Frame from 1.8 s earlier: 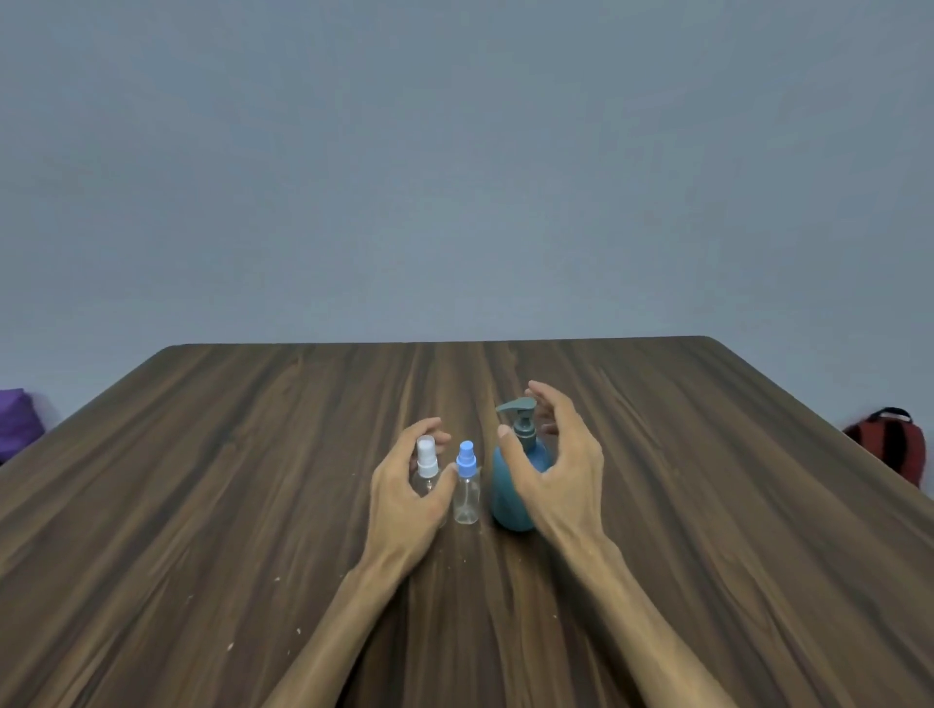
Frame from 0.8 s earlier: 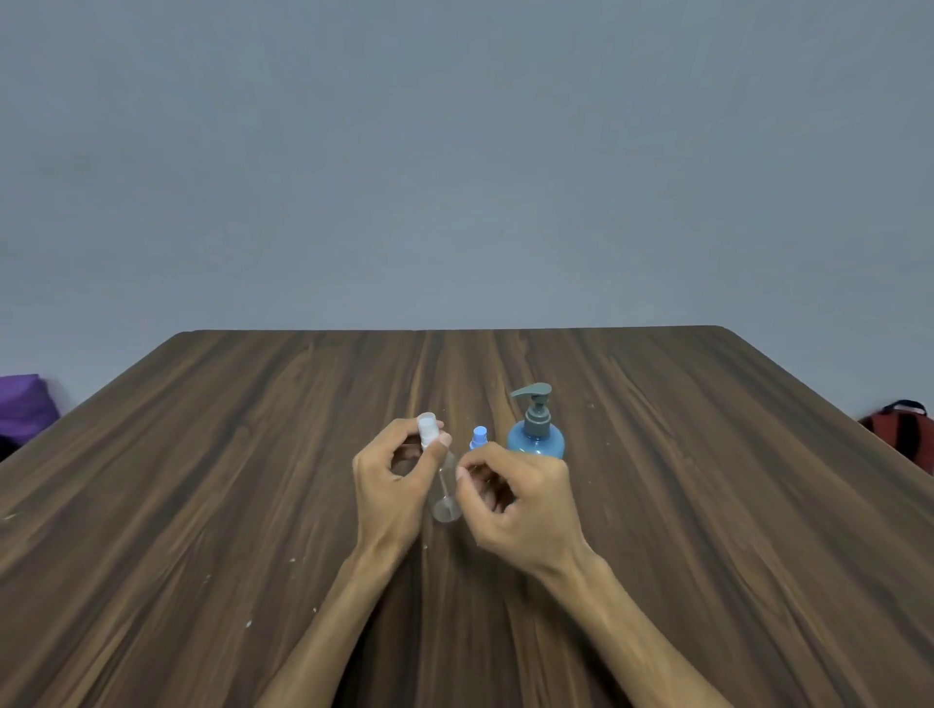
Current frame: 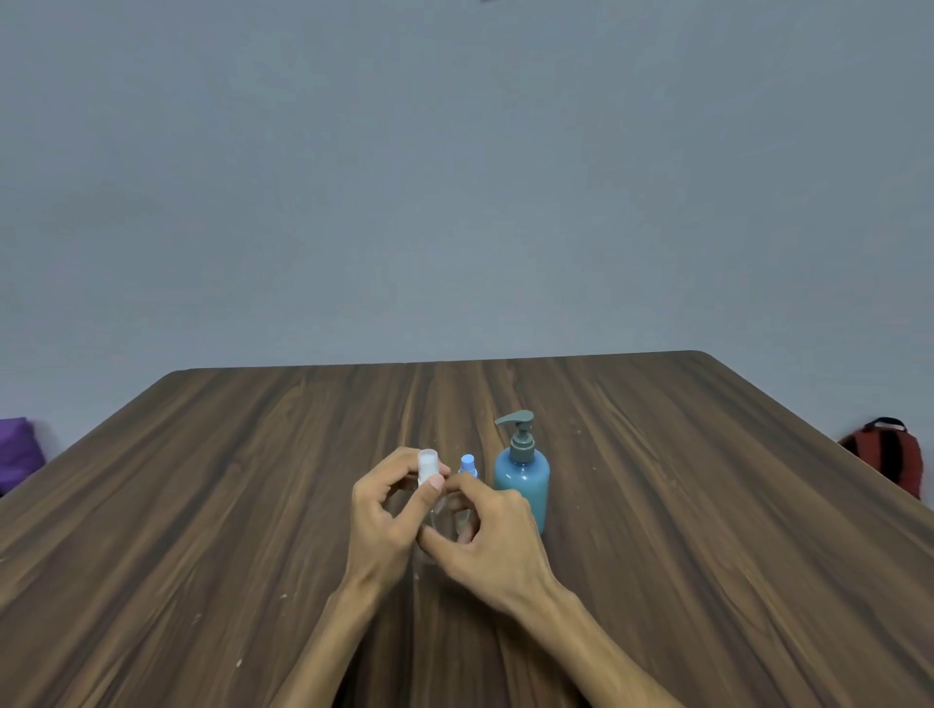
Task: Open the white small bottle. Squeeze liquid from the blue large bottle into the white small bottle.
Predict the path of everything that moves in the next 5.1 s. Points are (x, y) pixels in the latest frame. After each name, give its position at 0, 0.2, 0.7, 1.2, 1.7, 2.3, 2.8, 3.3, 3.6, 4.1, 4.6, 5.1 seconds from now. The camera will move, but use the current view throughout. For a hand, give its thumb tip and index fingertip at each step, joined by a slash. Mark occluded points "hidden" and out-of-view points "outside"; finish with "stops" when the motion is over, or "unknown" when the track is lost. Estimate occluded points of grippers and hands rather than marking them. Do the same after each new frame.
small clear plastic bottle: (436, 517) (436, 519) (433, 525) (436, 530) (434, 534) (438, 534) (437, 524) (439, 528) (464, 520) (458, 529) (440, 521) (467, 514)
white spray cap with dip tube: (429, 467) (429, 469) (427, 464) (431, 466) (426, 468) (368, 450) (398, 490) (415, 522) (408, 558) stops
large blue pump bottle: (522, 480) (522, 480) (522, 480) (522, 480) (522, 480) (522, 480) (522, 480) (522, 480) (522, 480) (522, 480) (522, 480) (517, 500)
left hand: (435, 472)/(443, 472) (435, 471)/(443, 473) (441, 469)/(439, 481) (434, 473)/(452, 472) (441, 476)/(458, 471) (390, 434)/(389, 463) (407, 487)/(407, 504) (429, 524)/(423, 514) (413, 514)/(445, 479) (469, 523)/(457, 500) (448, 500)/(441, 494) (479, 490)/(469, 479)
right hand: (419, 520)/(430, 488) (418, 518)/(431, 493) (417, 515)/(435, 495) (417, 516)/(439, 496) (416, 522)/(440, 502) (426, 538)/(452, 519) (429, 532)/(456, 514) (430, 536)/(450, 515) (451, 526)/(468, 509) (451, 530)/(466, 513) (541, 495)/(542, 488) (526, 401)/(494, 469)

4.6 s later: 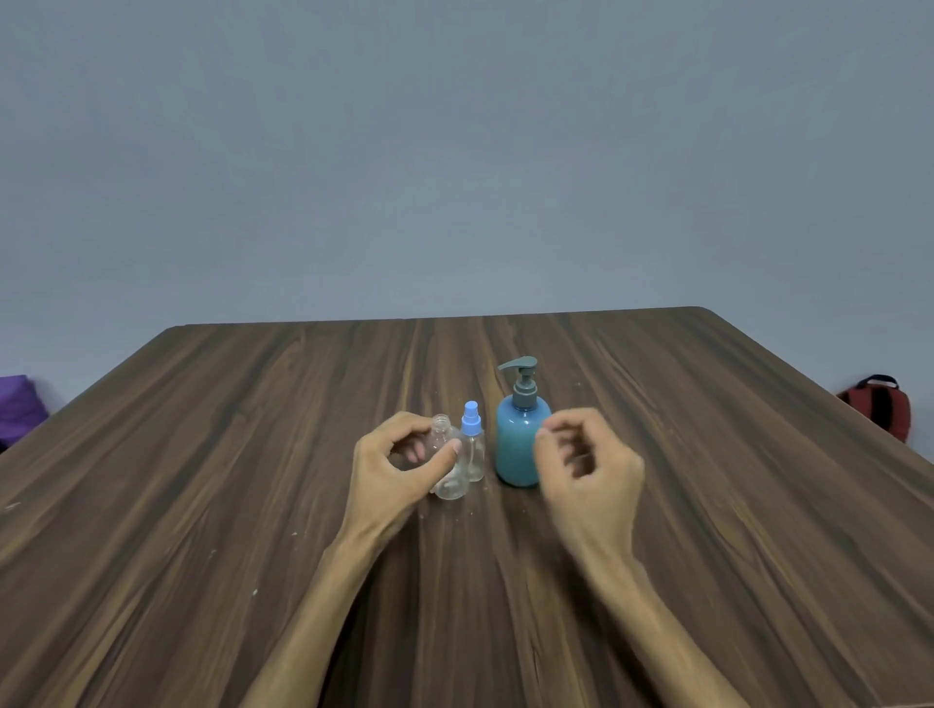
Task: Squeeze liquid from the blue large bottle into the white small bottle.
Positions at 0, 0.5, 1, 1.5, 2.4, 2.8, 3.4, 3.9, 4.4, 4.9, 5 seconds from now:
small clear plastic bottle: (447, 460) (471, 453) (490, 434) stops
large blue pump bottle: (521, 434) (520, 440) (530, 462) (524, 467) hidden hidden (530, 469) stops
left hand: (453, 442)/(446, 437) (484, 432)/(473, 424) (514, 423)/(502, 414) (516, 419)/(497, 409) (518, 433)/(498, 408) (521, 430)/(499, 406) (517, 427)/(494, 403) stops
right hand: (545, 436)/(545, 430) (529, 348)/(498, 414) (534, 367)/(521, 429) (526, 381)/(519, 429) unknown

